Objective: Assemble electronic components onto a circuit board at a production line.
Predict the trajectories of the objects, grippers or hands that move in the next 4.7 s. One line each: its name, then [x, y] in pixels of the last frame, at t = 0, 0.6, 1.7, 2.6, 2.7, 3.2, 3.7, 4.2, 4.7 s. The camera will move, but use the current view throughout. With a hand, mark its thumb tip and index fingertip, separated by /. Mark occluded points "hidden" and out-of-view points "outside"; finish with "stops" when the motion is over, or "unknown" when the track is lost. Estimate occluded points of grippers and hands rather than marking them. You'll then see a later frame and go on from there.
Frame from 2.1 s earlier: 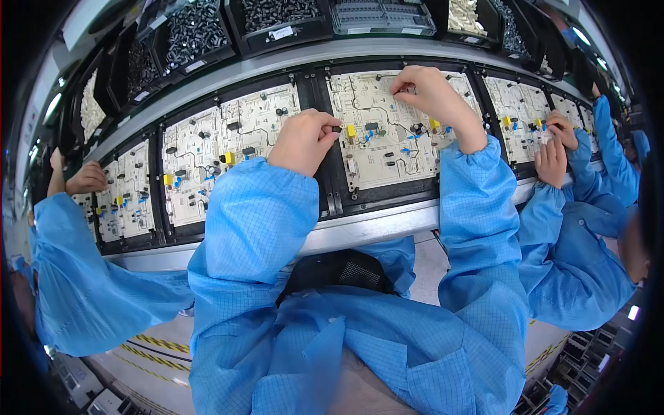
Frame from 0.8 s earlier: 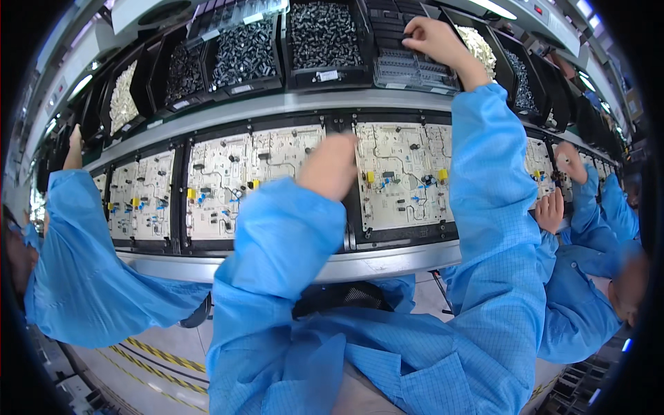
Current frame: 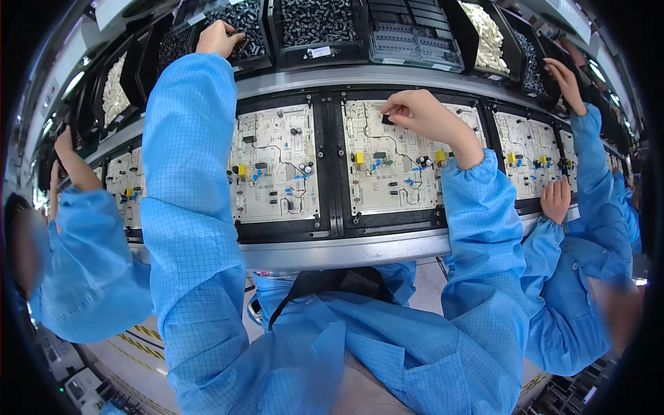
black rectangular component: [388, 119] [364, 122] [365, 127] stops
small black capacitor: hidden hidden hidden [343, 128] [348, 128] [364, 143] [374, 161] [376, 163] [383, 176]
black cylindrical capacitor: hidden hidden hidden [447, 152] [456, 145] [451, 112] [472, 123] stops
left hand: [242, 35]/[229, 31] [242, 33]/[237, 29] [326, 125]/[335, 122] [336, 123]/[350, 122] [339, 123]/[352, 123] [359, 147]/[368, 135] [370, 164]/[377, 158] [374, 169]/[379, 160] [382, 183]/[383, 171]
right hand: [391, 117]/[384, 111] [368, 120]/[364, 114] [338, 30]/[339, 21] [446, 153]/[448, 150] [455, 146]/[458, 141] [452, 113]/[450, 108] [472, 123]/[467, 117] [468, 124]/[466, 118] [465, 125]/[467, 119]

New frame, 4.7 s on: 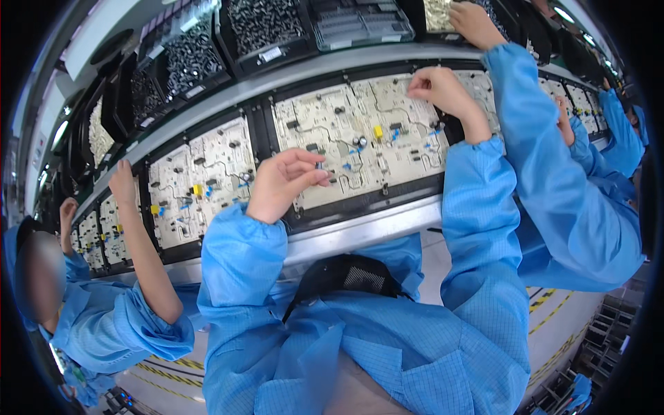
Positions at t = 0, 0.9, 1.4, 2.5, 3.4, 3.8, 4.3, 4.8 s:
clear plastic component tray: [360, 19] [360, 19] [361, 24] [371, 44] [369, 35] [382, 31] [399, 26] [409, 12]
small black capacitor: [320, 166] [340, 180] [348, 181] [350, 182] hidden hidden hidden hidden
left hand: [319, 173]/[320, 162] [340, 193]/[334, 180] [347, 190]/[344, 179] [349, 189]/[351, 178] [346, 186]/[348, 178] [373, 63]/[357, 66] [391, 46]/[386, 52] [397, 30]/[399, 30]
right hand: [412, 95]/[413, 89] [384, 6]/[389, 4] outside/[378, 1] [382, 10]/[382, 11] [379, 15]/[385, 14] [394, 20]/[396, 15] [416, 11]/[417, 10] [451, 35]/[453, 28]

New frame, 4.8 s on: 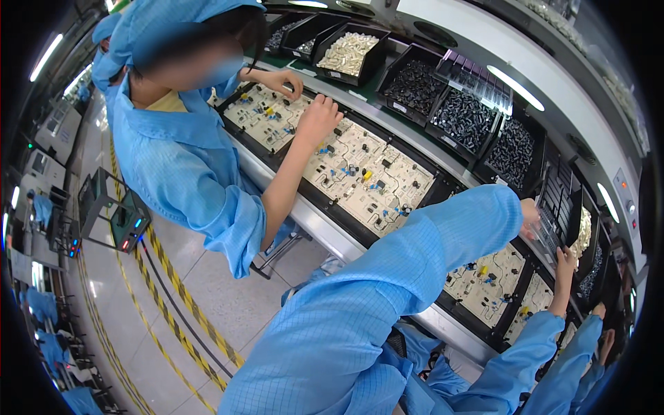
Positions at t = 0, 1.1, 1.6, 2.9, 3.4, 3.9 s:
clear plastic component tray: [553, 213] [560, 212] [556, 226] [550, 177] [551, 183] [555, 188]
left hand: [538, 218]/[538, 218] [538, 210]/[538, 209] [539, 226]/[538, 202] [539, 163]/[529, 150] [541, 184]/[542, 181] [534, 201]/[542, 178]
right hand: [559, 249]/[564, 246] [577, 254]/[575, 235] [572, 266]/[571, 251] [563, 200]/[558, 192] [565, 204]/[562, 201] [565, 216]/[566, 217]

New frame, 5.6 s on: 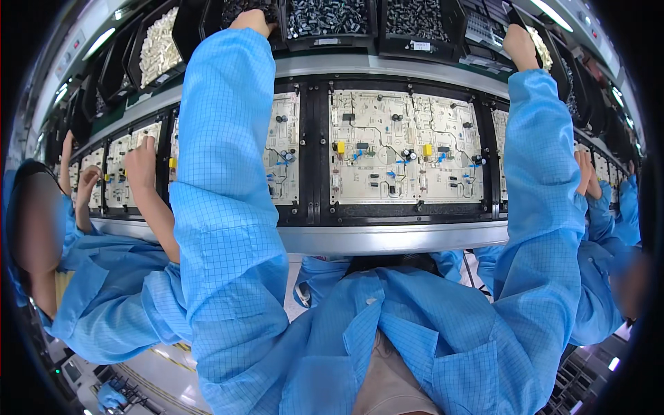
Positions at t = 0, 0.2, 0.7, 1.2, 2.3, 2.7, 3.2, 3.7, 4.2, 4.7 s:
small black capacitor: hidden hidden hidden hidden hidden hidden hidden [398, 113] [409, 146] [409, 139]
left hand: [267, 26]/[257, 23] [261, 25]/[251, 24] outside [347, 27]/[353, 24] [376, 83]/[372, 83] [373, 79]/[370, 79] [382, 89]/[377, 84] [396, 115]/[397, 99] [406, 152]/[410, 141] [405, 145]/[405, 136]
right hand: [506, 32]/[506, 30] [504, 29]/[504, 27] [507, 38]/[511, 37] [500, 41]/[506, 40] [427, 114]/[422, 104] [426, 114]/[420, 105] [424, 115]/[418, 106] [422, 64]/[420, 52] [413, 17]/[414, 16] [417, 22]/[420, 21]

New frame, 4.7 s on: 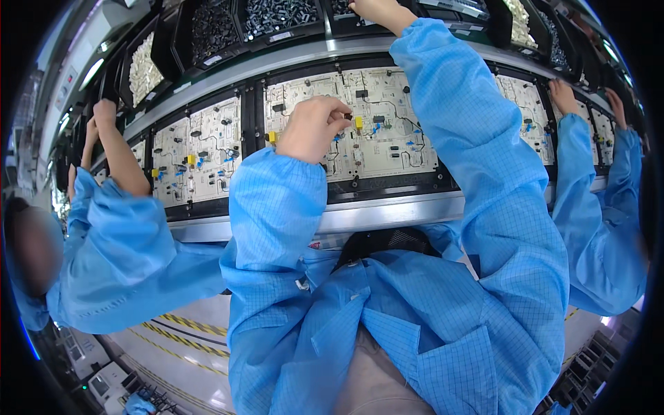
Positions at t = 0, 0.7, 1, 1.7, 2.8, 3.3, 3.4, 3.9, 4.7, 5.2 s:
small black capacitor: hidden hidden hidden hidden hidden [336, 7] [358, 22] [452, 101] [444, 165] [424, 148]
left hand: [343, 123]/[344, 113] [344, 129]/[343, 121] [347, 127]/[345, 120] [343, 110]/[345, 96] [290, 10]/[285, 7] [333, 12]/[325, 2] [361, 33]/[355, 22] [435, 104]/[437, 85] [252, 28]/[242, 23] [245, 18]/[239, 22]
right hand: [355, 0]/outside [367, 5]/[364, 4] outside [428, 142]/[429, 133] outside [355, 1]/outside [372, 22]/[365, 16] [449, 105]/[441, 91] [451, 175]/[448, 157] [433, 155]/[429, 143]

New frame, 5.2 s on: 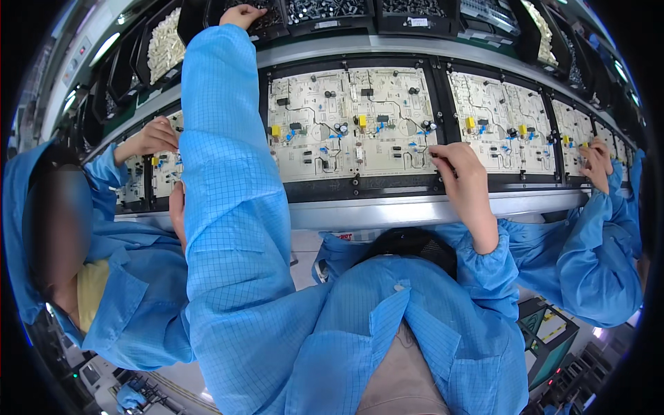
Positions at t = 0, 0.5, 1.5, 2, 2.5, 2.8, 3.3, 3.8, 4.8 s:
small black capacitor: [432, 154] [421, 164] [412, 158] hidden hidden hidden hidden hidden hidden
left hand: [259, 11]/[251, 14] [261, 4]/[253, 11] outside [356, 204]/[356, 196] [291, 187]/[287, 183] [272, 156]/[265, 137] [234, 171]/[240, 165] [233, 184]/[239, 175] [222, 173]/[219, 174]
right hand: [440, 160]/[436, 149] [426, 170]/[424, 159] [417, 165]/[418, 159] [412, 160]/[413, 161] [418, 191]/[418, 176] [388, 205]/[386, 187] [354, 204]/[349, 190] [338, 142]/[326, 129] outside

